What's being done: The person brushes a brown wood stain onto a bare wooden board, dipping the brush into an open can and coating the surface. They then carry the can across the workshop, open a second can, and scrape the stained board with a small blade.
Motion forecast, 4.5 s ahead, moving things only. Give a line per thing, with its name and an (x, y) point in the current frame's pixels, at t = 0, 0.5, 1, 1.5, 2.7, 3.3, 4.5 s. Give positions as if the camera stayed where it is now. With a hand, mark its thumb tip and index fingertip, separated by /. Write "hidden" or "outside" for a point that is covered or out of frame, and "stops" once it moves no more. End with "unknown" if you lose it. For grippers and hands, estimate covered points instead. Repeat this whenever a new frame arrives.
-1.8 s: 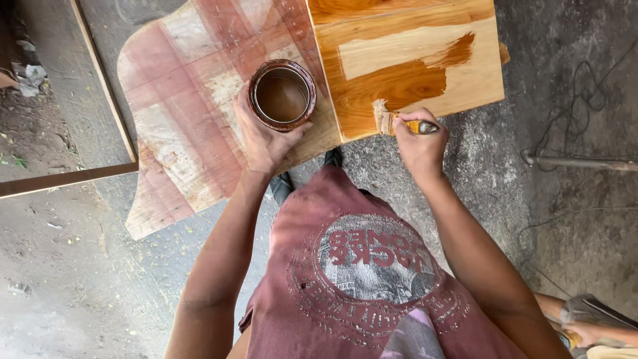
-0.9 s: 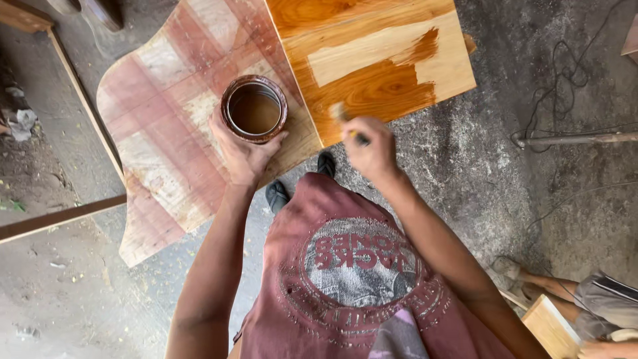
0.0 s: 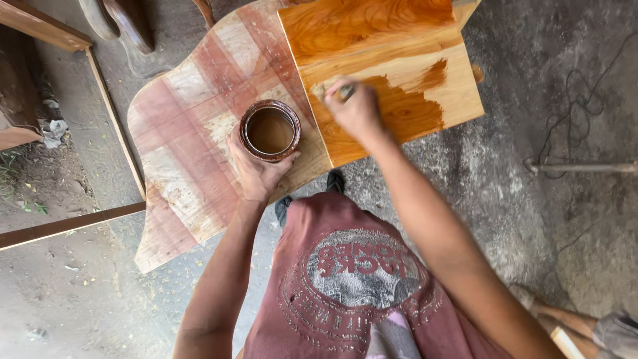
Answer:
paintbrush with orange and black handle: (333, 93) (394, 68) (404, 62) (466, 43) (435, 106) (470, 77) (426, 121)
right hand: (334, 89)/(336, 90) (378, 65)/(390, 71) (390, 59)/(399, 66) (457, 33)/(457, 34) (426, 101)/(433, 104) (466, 74)/(465, 75) (437, 115)/(441, 114)

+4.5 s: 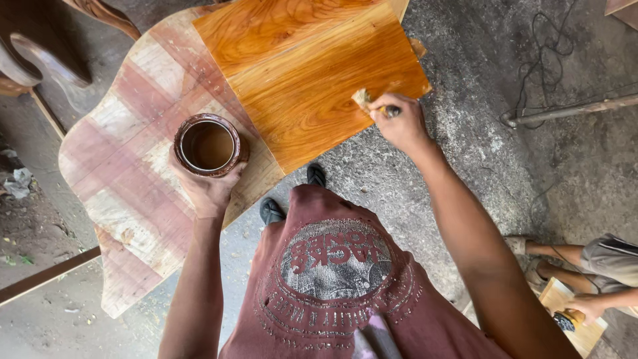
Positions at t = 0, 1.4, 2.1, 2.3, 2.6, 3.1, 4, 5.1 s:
tall open can of brown stain: (209, 146) (211, 146) (212, 143) (212, 143) (212, 143) (212, 143) (203, 144) outside
paintbrush with orange and black handle: (376, 106) (420, 40) (405, 81) (318, 169) (373, 127) (366, 161) (512, 129) outside
left hand: (245, 165)/(178, 141) (249, 166)/(181, 142) (257, 173)/(156, 152) (255, 170)/(166, 154) (257, 193)/(181, 174) (250, 169)/(164, 134) (219, 142)/(133, 146) outside
right hand: (386, 97)/(389, 95) (410, 39)/(411, 37) (397, 80)/(401, 81) (325, 167)/(326, 165) (361, 129)/(364, 132) (358, 162)/(362, 154) (504, 129)/(511, 123) outside

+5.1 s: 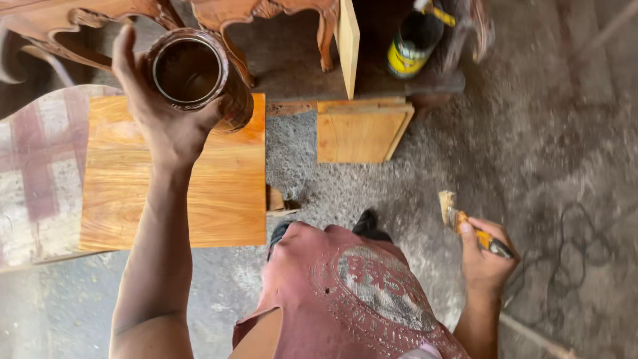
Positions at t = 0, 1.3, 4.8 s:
tall open can of brown stain: (199, 78) hidden outside
paintbrush with orange and black handle: (473, 229) (490, 78) hidden
stained wooden board: (175, 172) (175, 172) (195, 165)
right hand: (465, 224)/(473, 221) (481, 83)/(492, 67) unknown

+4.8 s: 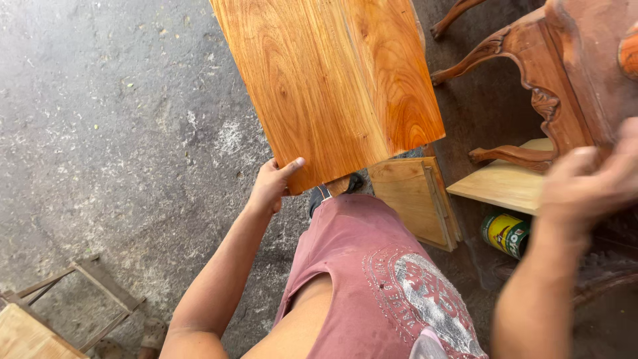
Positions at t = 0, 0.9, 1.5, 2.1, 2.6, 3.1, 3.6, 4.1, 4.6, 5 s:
stained wooden board: (329, 70) (339, 63) (323, 69) outside stops
left hand: (297, 157)/(294, 157) (304, 186)/(305, 185) (274, 140)/(280, 135) (335, 297)/(350, 271) (387, 196)/(398, 173) outside/(437, 342) (472, 358)/outside outside outside outside

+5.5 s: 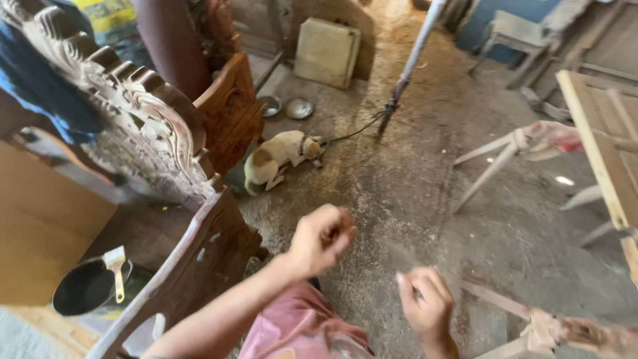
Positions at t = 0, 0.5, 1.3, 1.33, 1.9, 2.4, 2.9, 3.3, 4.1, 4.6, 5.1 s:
small yellow-labelled can: hidden hidden outside outside outside outside outside (207, 237) (265, 303) (284, 330) (258, 346)
small round metal can lid: hidden hidden outside outside outside outside outside (206, 234) (302, 272) (317, 305) (267, 352)
small dark metal blade: hidden hidden outside outside outside outside outside (143, 172) (222, 337) outside outside
left hand: (353, 228)/(345, 225) (210, 61)/(199, 26) outside outside outside outside (121, 15)/outside (211, 248)/(160, 298) (258, 253)/(284, 311) (270, 273)/(294, 347) (256, 325)/outside
right hand: (398, 275)/(406, 286) (266, 70)/(275, 64) outside outside outside outside outside (127, 199)/(116, 214) (215, 306)/(215, 341) (233, 338)/outside outside

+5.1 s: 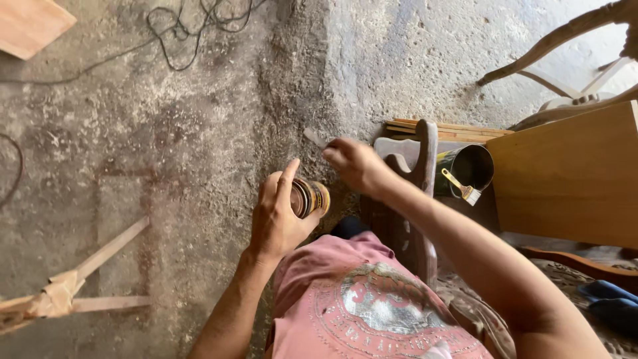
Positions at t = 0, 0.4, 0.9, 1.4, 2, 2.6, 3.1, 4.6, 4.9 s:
small yellow-labelled can: (309, 198) (368, 96) outside outside outside outside outside outside outside
small round metal can lid: (298, 198) (362, 87) outside outside outside outside outside outside outside
small dark metal blade: (319, 141) (479, 30) outside outside outside outside outside outside outside
left hand: (322, 208)/(295, 159) (355, 125)/(351, 81) (399, 15)/outside outside outside outside outside outside outside
right hand: (327, 151)/(329, 152) (479, 32)/(462, 30) (473, 25)/(463, 24) (505, 11)/(517, 21) outside outside outside outside outside

